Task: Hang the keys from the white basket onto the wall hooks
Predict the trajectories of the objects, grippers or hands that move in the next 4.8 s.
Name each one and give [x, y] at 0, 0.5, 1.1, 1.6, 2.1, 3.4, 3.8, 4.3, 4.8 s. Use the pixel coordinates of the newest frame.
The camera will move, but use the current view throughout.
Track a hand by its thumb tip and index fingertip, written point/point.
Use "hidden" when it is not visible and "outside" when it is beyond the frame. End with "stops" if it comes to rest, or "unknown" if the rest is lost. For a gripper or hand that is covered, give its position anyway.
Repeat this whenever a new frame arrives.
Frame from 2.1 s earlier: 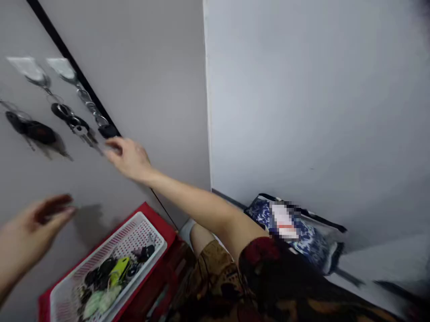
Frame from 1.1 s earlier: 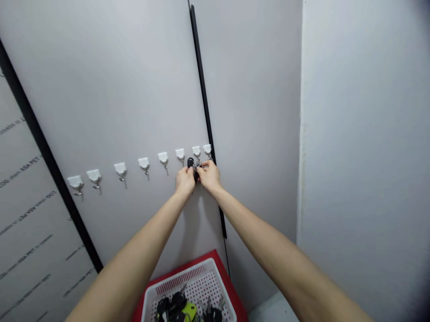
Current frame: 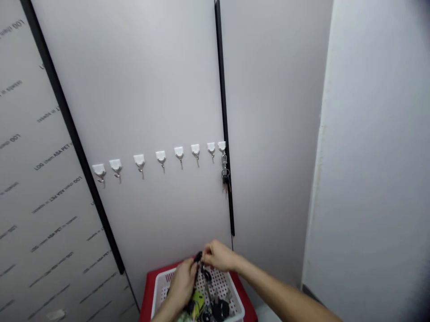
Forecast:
black keys with silver carabiner clip: [225, 174] [223, 170] [226, 164] [211, 257] hidden hidden hidden hidden [204, 268]
left hand: [196, 262]/[201, 266] [191, 283]/[195, 286] [183, 292]/[188, 293] [181, 296]/[187, 295] [185, 264]/[186, 274] [190, 218]/[193, 243] [201, 284]/[202, 285] [195, 279]/[197, 282] [204, 257]/[206, 263]
right hand: [206, 257]/[204, 264] [222, 164]/[224, 166] [225, 156]/[226, 159] [214, 252]/[215, 257] [202, 255]/[211, 264] [198, 211]/[205, 233] [210, 285]/[211, 286] [206, 283]/[207, 285] [207, 263]/[206, 267]

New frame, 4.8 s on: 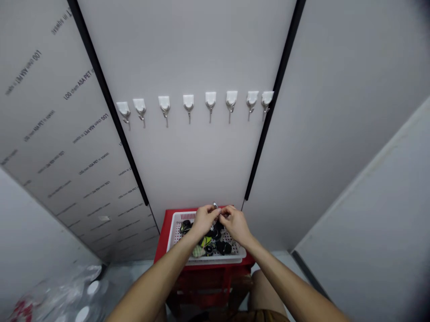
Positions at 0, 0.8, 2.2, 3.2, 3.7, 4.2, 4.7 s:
black keys with silver carabiner clip: [217, 217] [263, 139] [260, 136] stops
black keys on large ring: hidden hidden hidden [225, 212] [245, 143] [248, 127] [248, 128]
left hand: [219, 209]/[220, 214] [259, 140]/[262, 132] [208, 226]/[213, 222] [224, 208]/[228, 206] [243, 142]/[249, 138] [243, 127]/[246, 121] [216, 183]/[220, 177]
right hand: [222, 214]/[220, 217] [267, 128]/[266, 131] [222, 229]/[216, 228] [222, 200]/[224, 199] [250, 130]/[251, 127] [255, 112]/[252, 110] [251, 151]/[246, 147]

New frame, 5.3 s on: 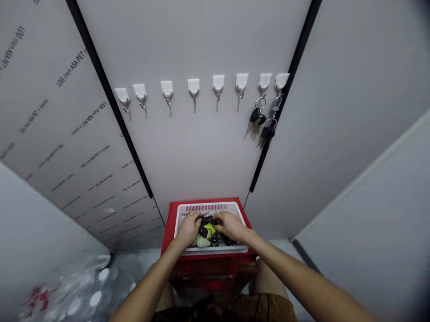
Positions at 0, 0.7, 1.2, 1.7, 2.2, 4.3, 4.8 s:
keys with oval black heads: hidden [218, 205] [221, 198] [226, 194] [242, 116] [236, 115] [236, 115]
fanned bunch of black keys: [231, 239] [231, 239] [231, 239] [231, 239] [231, 239] [238, 209] [245, 205]
left hand: [199, 220]/[204, 217] [212, 218]/[214, 211] [215, 207]/[217, 207] [229, 185]/[230, 190] [236, 114]/[240, 105] [246, 214]/[235, 207] unknown
right hand: [217, 227]/[212, 222] [220, 203]/[220, 207] [224, 198]/[225, 200] [234, 185]/[230, 185] [250, 100]/[248, 106] [239, 205]/[235, 202] [243, 209]/[236, 199]

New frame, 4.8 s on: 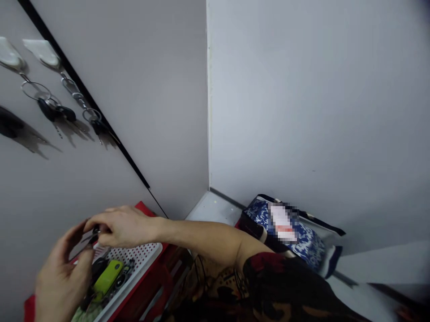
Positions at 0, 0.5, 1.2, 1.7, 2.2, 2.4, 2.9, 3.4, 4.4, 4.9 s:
fanned bunch of black keys: [93, 238] [81, 239] [64, 261] [41, 269] [29, 244] [15, 243] outside outside outside outside
compact bunch of black keys: hidden hidden hidden hidden hidden hidden outside outside outside [55, 300]
right hand: [95, 243]/[82, 237] [77, 251]/[60, 247] [67, 244]/[49, 243] [39, 268]/[34, 270] [17, 247]/[27, 244] outside/[1, 240] outside outside [89, 272]/[83, 275] [94, 267]/[97, 270]

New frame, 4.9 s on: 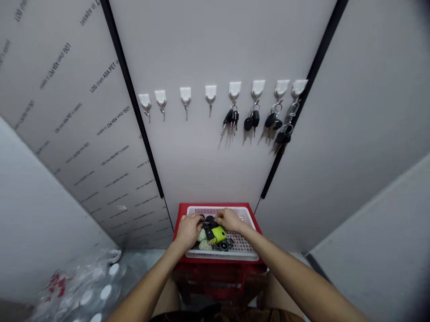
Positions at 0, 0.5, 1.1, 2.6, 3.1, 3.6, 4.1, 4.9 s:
compact bunch of black keys: [210, 221] [210, 221] [209, 222] [206, 121] [209, 123] stops
small bunch of black keys: [199, 220] [199, 220] [199, 220] [199, 220] [199, 220] [199, 220] [200, 213] [186, 135]
left hand: [201, 226]/[205, 222] [201, 226]/[205, 224] [201, 225]/[205, 222] [208, 122]/[206, 124] [197, 201]/[199, 196] [192, 222]/[198, 217] [195, 219]/[198, 210] [185, 134]/[191, 135]
right hand: [218, 221]/[216, 223] [215, 219]/[214, 223] [215, 216]/[214, 221] [216, 112]/[210, 108] [212, 198]/[207, 197] [206, 218]/[206, 220] [203, 208]/[203, 213] [192, 134]/[184, 129]

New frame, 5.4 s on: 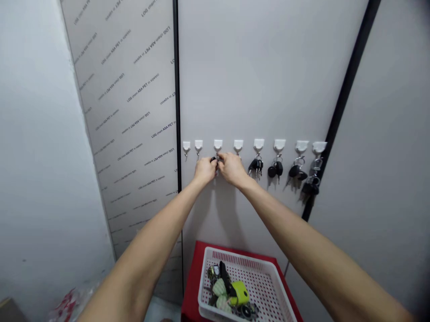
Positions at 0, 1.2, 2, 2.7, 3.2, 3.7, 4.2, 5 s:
strap keychain with green and yellow charms: [230, 293] [228, 290] [234, 272] [199, 198] stops
left hand: [216, 162]/[217, 167] [213, 269]/[218, 267] [231, 248]/[236, 245] [199, 170]/[203, 171] [197, 174]/[200, 176] [192, 203]/[195, 196] [206, 269]/[212, 265] [210, 265]/[216, 260]
right hand: [220, 162]/[216, 159] [224, 268]/[223, 269] [228, 231]/[236, 230] [198, 159]/[202, 160] [195, 164]/[196, 165] [213, 225]/[210, 225] [224, 291]/[211, 287] [218, 261]/[216, 265]

